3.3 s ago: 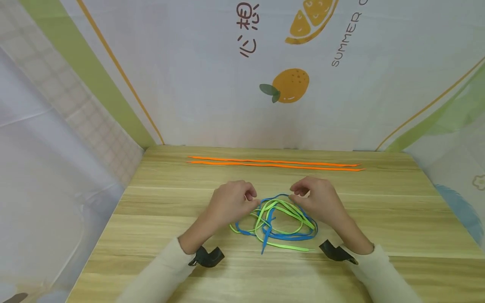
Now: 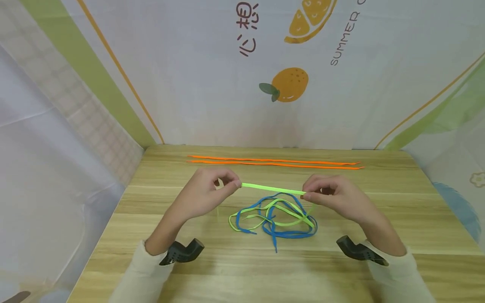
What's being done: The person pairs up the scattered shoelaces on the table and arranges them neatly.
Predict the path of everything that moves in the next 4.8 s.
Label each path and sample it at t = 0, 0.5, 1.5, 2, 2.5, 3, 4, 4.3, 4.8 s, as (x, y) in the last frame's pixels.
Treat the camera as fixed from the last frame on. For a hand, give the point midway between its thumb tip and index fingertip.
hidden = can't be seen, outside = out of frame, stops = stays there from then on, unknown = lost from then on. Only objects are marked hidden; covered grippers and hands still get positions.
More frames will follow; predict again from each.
neon green shoelace: (273, 189) (272, 183) (270, 173) (273, 169) (278, 169) (284, 167) stops
left hand: (236, 187) (223, 179) (202, 167) (197, 165) (194, 166) (193, 167) (184, 163) (182, 163) (188, 165)
right hand: (301, 198) (311, 192) (333, 185) (347, 180) (360, 177) (375, 173) (388, 171) (388, 171) (378, 174)

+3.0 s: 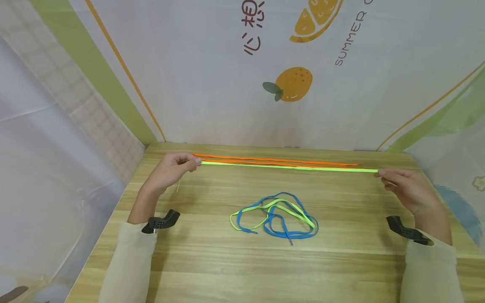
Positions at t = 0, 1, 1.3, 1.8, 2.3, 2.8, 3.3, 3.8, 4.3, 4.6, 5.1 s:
neon green shoelace: (286, 167) (289, 166) (289, 166) (288, 169) (286, 169) (283, 174) stops
left hand: (195, 165) (186, 161) (184, 161) (190, 163) (193, 163) (192, 168) (194, 168) (193, 168) (188, 161) (203, 159) (248, 188)
right hand: (377, 174) (390, 173) (390, 173) (380, 176) (372, 175) (371, 177) (366, 177) (365, 177) (368, 175) (353, 173) (313, 187)

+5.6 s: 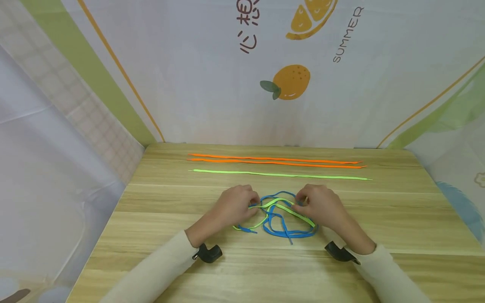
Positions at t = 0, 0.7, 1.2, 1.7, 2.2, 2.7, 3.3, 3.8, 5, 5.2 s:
neon green shoelace: (279, 201) (278, 202) (278, 198) (277, 196) (274, 196) (275, 199) (274, 197) (278, 194) (289, 189) (289, 187)
left hand: (255, 208) (250, 209) (254, 204) (247, 192) (226, 181) (216, 183) (204, 184) (200, 184) (195, 184) (193, 183)
right hand: (292, 206) (293, 210) (296, 201) (297, 204) (305, 213) (321, 217) (333, 212) (347, 206) (379, 196) (382, 193)

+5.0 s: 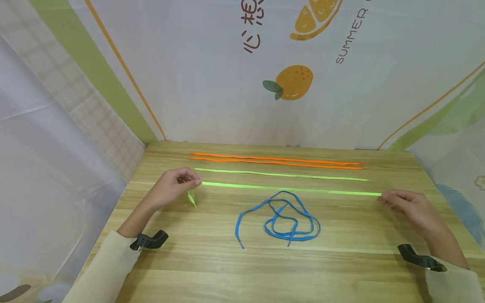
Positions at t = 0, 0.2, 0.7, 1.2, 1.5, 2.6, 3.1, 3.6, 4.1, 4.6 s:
neon green shoelace: (289, 189) (290, 187) (290, 186) (289, 183) (288, 181) (282, 179) stops
left hand: (196, 183) (195, 182) (188, 178) (185, 174) (187, 172) (191, 172) (188, 173) (180, 174) (194, 174) (219, 195)
right hand: (380, 197) (382, 194) (385, 192) (387, 190) (386, 186) (369, 184) (369, 183) (372, 185) (366, 184) (338, 188)

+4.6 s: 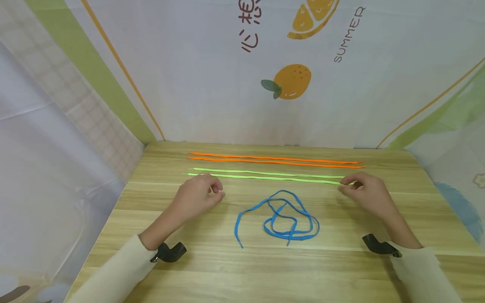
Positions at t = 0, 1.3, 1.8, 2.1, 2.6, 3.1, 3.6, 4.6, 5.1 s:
blue shoelace: (268, 199) (267, 200) (269, 202) (272, 197) (273, 199) (275, 208) (272, 215) (272, 213) (278, 208)
left hand: (218, 195) (235, 220) (247, 207) (243, 197) (217, 189) (202, 193) (193, 194) (179, 194) (178, 192)
right hand: (337, 187) (293, 206) (278, 204) (281, 207) (297, 213) (308, 225) (320, 236) (359, 235) (372, 223)

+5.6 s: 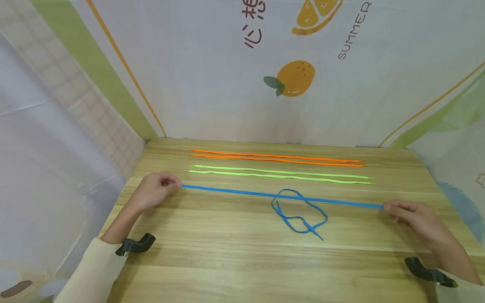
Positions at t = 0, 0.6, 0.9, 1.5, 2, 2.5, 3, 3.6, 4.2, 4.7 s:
blue shoelace: (282, 196) (281, 183) (280, 183) (278, 187) stops
left hand: (178, 185) (180, 178) (181, 177) (181, 181) (181, 185) (183, 183) (185, 183) (184, 181) (219, 180) (276, 210)
right hand: (380, 210) (376, 190) (372, 190) (369, 193) (373, 197) (369, 194) (367, 193) (367, 193) (348, 191) (314, 198)

